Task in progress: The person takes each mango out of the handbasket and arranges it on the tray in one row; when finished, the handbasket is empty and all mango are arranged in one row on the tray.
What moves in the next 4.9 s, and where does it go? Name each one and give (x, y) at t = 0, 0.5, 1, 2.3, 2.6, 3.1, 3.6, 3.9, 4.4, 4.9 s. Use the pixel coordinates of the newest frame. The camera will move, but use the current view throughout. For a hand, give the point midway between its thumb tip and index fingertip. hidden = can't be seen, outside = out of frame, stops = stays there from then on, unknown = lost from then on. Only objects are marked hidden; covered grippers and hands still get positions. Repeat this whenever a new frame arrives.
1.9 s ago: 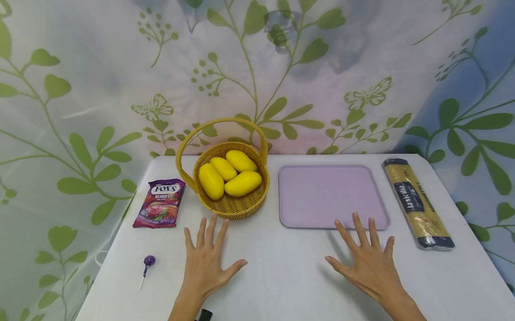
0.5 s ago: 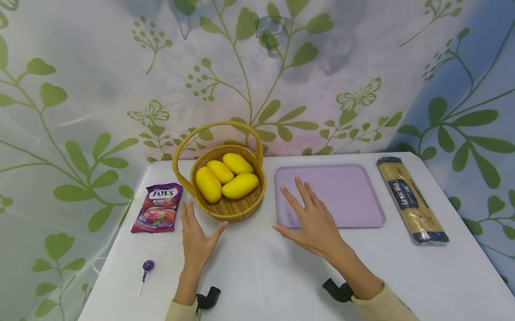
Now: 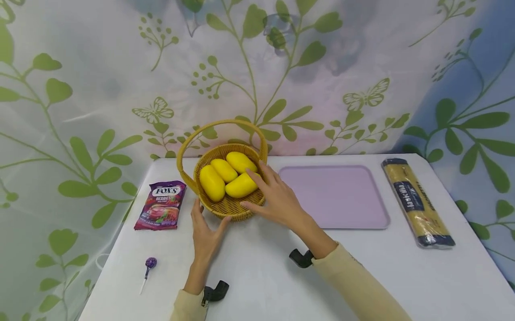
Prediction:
yellow mango: (241, 185) (239, 185) (238, 187) (244, 181) (254, 180) (284, 184) (298, 193) stops
right hand: (248, 188) (235, 180) (234, 185) (242, 181) (253, 183) (283, 191) (298, 198) stops

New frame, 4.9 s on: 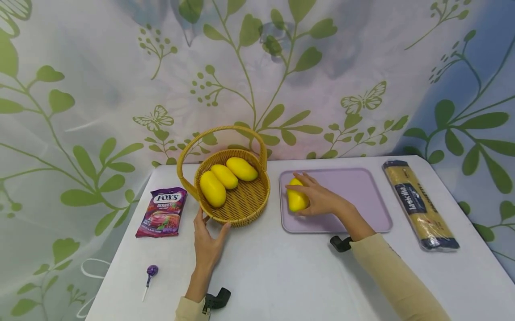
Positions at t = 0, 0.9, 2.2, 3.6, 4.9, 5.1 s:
right hand: (296, 202) (290, 197) (228, 188) (227, 187) (229, 182) (232, 181)

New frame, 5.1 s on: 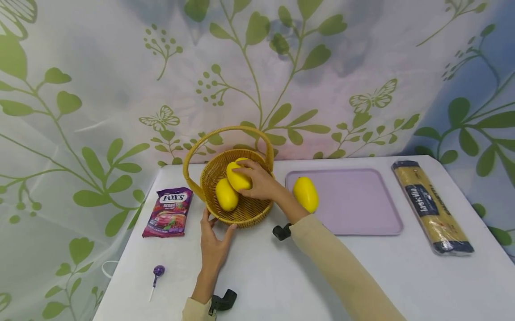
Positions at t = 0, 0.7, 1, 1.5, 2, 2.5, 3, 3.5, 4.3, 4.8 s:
yellow mango: (238, 177) (266, 173) (285, 176) (316, 180) (329, 186) (328, 191) (327, 194) (328, 194) (334, 193) (338, 193)
right hand: (238, 181) (268, 180) (288, 183) (319, 188) (333, 192) (332, 196) (331, 198) (333, 199) (329, 194) (304, 184)

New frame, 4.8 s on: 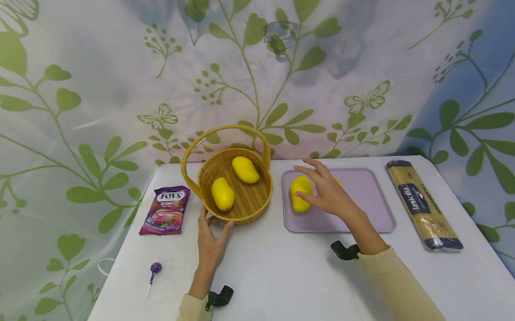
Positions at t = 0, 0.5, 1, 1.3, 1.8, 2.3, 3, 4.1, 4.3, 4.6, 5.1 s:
yellow mango: (223, 193) (223, 193) (223, 193) (223, 193) (223, 193) (224, 194) (223, 193) (243, 181) (255, 180) (269, 180) (302, 179)
right hand: (299, 182) (258, 179) (234, 187) (226, 192) (222, 203) (225, 203) (225, 202) (246, 192) (258, 192) (273, 193) (308, 192)

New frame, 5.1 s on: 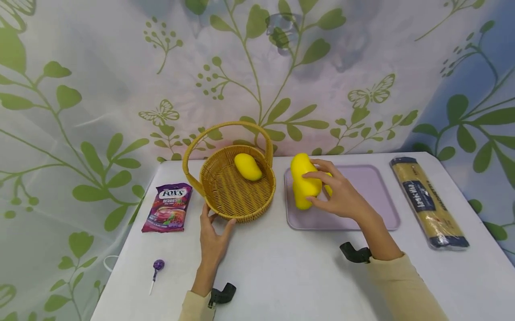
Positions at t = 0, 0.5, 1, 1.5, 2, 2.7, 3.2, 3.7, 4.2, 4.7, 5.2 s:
yellow mango: (306, 176) (341, 174) (365, 175) (357, 182) (345, 188) stops
right hand: (311, 189) (346, 187) (367, 186) (361, 193) (348, 197) (339, 187) (307, 175) (279, 180) (256, 182) (242, 174) (241, 172)

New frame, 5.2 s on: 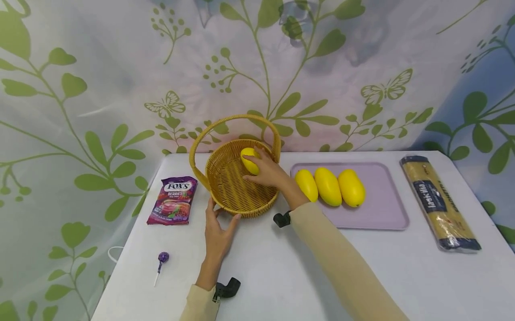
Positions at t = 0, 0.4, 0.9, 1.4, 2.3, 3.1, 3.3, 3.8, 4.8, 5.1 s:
yellow mango: (251, 160) (247, 166) (244, 171) (244, 172) (250, 164) (272, 168) (290, 168) (341, 167) (384, 177) (385, 181)
right hand: (247, 168) (246, 173) (246, 178) (246, 179) (251, 171) (274, 179) (293, 180) (344, 176) (387, 186) (387, 188)

